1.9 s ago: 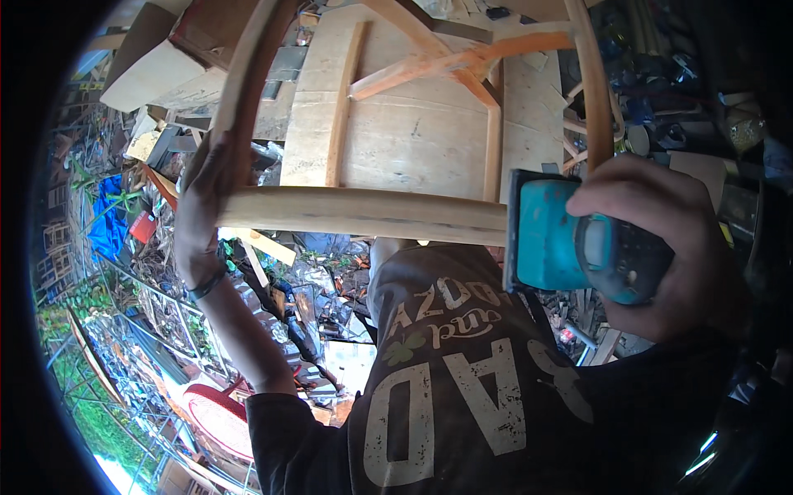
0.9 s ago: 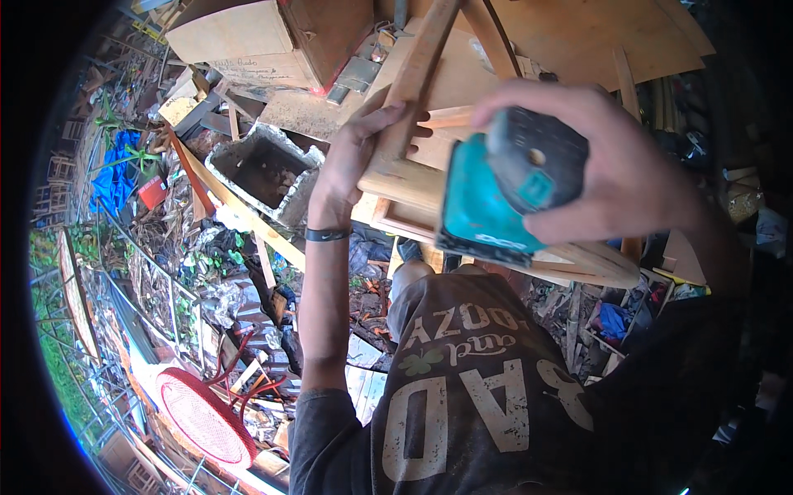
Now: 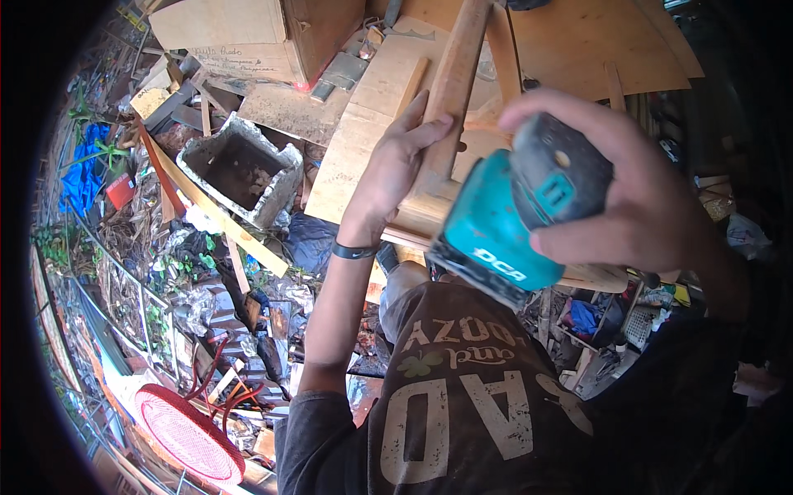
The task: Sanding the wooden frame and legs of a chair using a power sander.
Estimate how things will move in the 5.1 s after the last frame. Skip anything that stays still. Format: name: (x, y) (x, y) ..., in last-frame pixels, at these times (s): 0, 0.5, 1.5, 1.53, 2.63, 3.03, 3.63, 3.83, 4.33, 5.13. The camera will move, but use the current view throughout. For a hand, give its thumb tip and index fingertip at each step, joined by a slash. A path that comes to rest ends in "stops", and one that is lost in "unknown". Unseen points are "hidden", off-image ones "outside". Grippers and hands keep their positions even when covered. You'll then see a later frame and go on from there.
teal power sander: (520, 208) (524, 188) (559, 174) (567, 179) (518, 197) (617, 253) (629, 241) (657, 264) (607, 239) (596, 203)
left hand: (445, 117)/(432, 101) (449, 124)/(433, 105) (450, 121)/(434, 96) (448, 122)/(434, 97) (414, 122)/(416, 99) (415, 116)/(420, 99) (391, 110)/(399, 98) (403, 98)/(410, 93) (338, 87)/(345, 76) (412, 93)/(400, 86)
right hand: (547, 243)/(498, 139) (560, 204)/(503, 106) (592, 157)/(526, 125) (598, 166)/(533, 128) (552, 226)/(515, 155) (628, 278)/(617, 224) (638, 261)/(622, 212) (661, 281)/(661, 238) (622, 255)/(599, 192) (611, 221)/(581, 171)

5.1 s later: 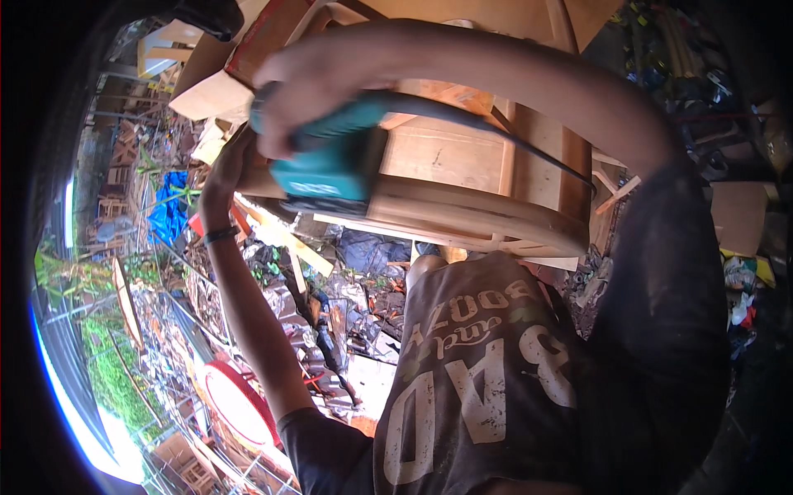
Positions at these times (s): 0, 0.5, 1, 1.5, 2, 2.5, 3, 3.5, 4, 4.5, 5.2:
teal power sander: (320, 148) (549, 170) (307, 188) (545, 206) (297, 187) (605, 203) (668, 194) (633, 170) (607, 232) (437, 226) (551, 229)
left hand: (240, 136)/(255, 127) (245, 134)/(255, 121) (243, 135)/(256, 123) (243, 139)/(254, 120) (235, 152)/(241, 139) (359, 194)/(347, 172) (410, 222)/(380, 179) (506, 257)/(524, 234) (300, 178)/(261, 161) (266, 158)/(237, 149) (266, 158)/(238, 152)
right hand: (299, 163)/(296, 130) (566, 187)/(528, 127) (289, 196)/(272, 140) (571, 237)/(520, 165) (260, 204)/(246, 149) (645, 232)/(598, 148) (694, 215)/(688, 150) (676, 194)/(657, 121) (644, 268)/(629, 227) (464, 238)/(386, 199) (592, 271)/(556, 215)

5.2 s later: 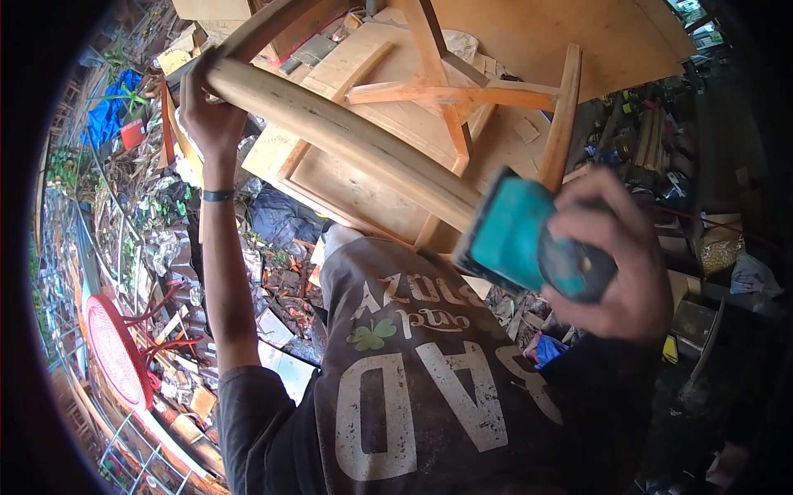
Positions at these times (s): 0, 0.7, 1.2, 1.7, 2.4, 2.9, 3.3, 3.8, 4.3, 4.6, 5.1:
teal power sander: (535, 241) (301, 150) (565, 302) (585, 301) (601, 266) (553, 257) (586, 233) (574, 206) (573, 187) (539, 190) (309, 132)
left hand: (239, 68)/(218, 47) (231, 90)/(202, 69) (337, 152)/(333, 102) (356, 168)/(355, 138) (317, 125)/(301, 101) (229, 81)/(221, 41) (370, 159)/(379, 125) (238, 87)/(227, 61) (220, 119)/(224, 82) (219, 109)/(202, 75) (231, 52)/(273, 34)
right hand: (557, 293)/(553, 227) (369, 167)/(325, 82) (576, 340)/(592, 299) (589, 327)/(609, 287) (619, 315)/(646, 247) (589, 306)/(602, 253) (618, 292)/(644, 209) (617, 250)/(630, 156) (610, 238)/(621, 147) (585, 249)/(588, 149) (367, 202)/(266, 153)

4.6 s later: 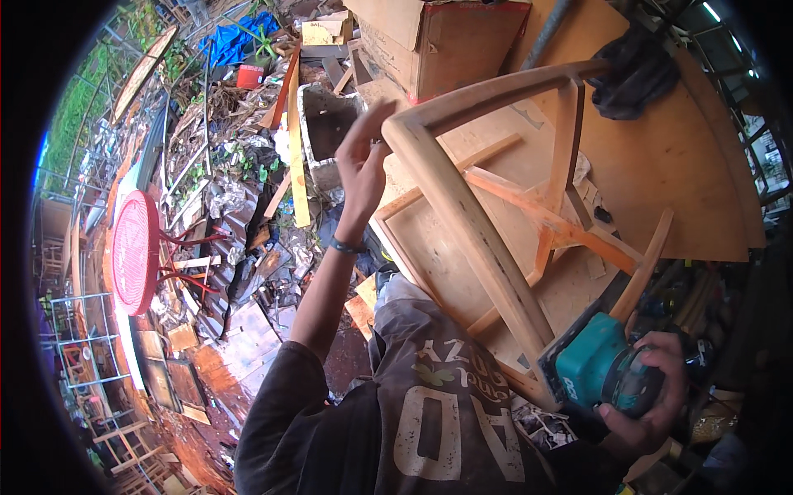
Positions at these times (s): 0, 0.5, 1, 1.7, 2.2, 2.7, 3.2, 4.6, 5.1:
teal power sander: (601, 368) (497, 279) (391, 133) (378, 145) (382, 166) (550, 337) (585, 365) (616, 381) (538, 380)
left hand: (377, 147)/(376, 103) (417, 105)/(463, 118) (431, 111)/(477, 119) (436, 112)/(484, 122) (437, 109)/(482, 116) (417, 158)/(428, 121) (428, 175)/(429, 132) (455, 358)/(451, 327) (456, 359)/(447, 332)
right hand: (608, 413)/(644, 358) (511, 349)/(487, 308) (411, 185)/(392, 96) (390, 222)/(344, 140) (379, 258)/(337, 177) (536, 414)/(598, 335) (572, 421)/(633, 365) (634, 383)/(649, 384) (569, 384)/(582, 380)

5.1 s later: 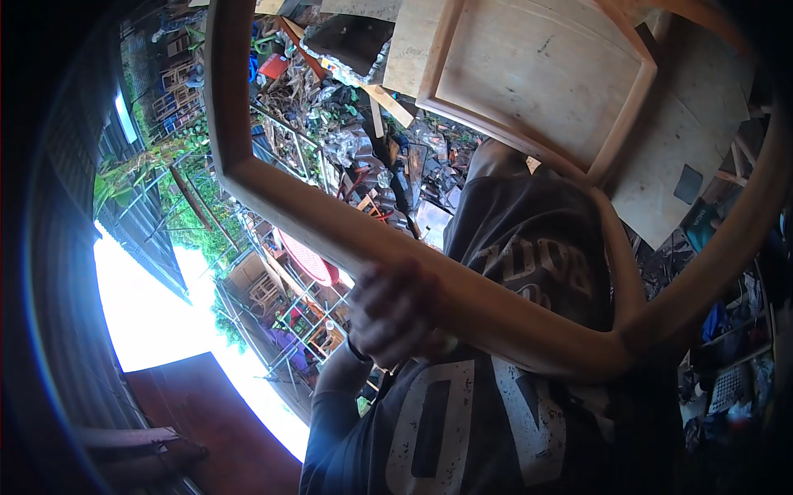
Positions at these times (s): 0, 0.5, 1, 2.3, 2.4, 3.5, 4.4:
teal power sander: (704, 225) (724, 234) hidden (434, 410) (459, 412) (573, 421) (702, 467)
left hand: (419, 324)/(411, 291) (427, 322)/(416, 282) (214, 109)/(232, 87) (221, 92)/(247, 76) (220, 91)/(246, 77) (212, 89)/(221, 72) (438, 231)/(439, 186)
right hand: (739, 239)/(755, 233) (760, 257)/(778, 258) unknown

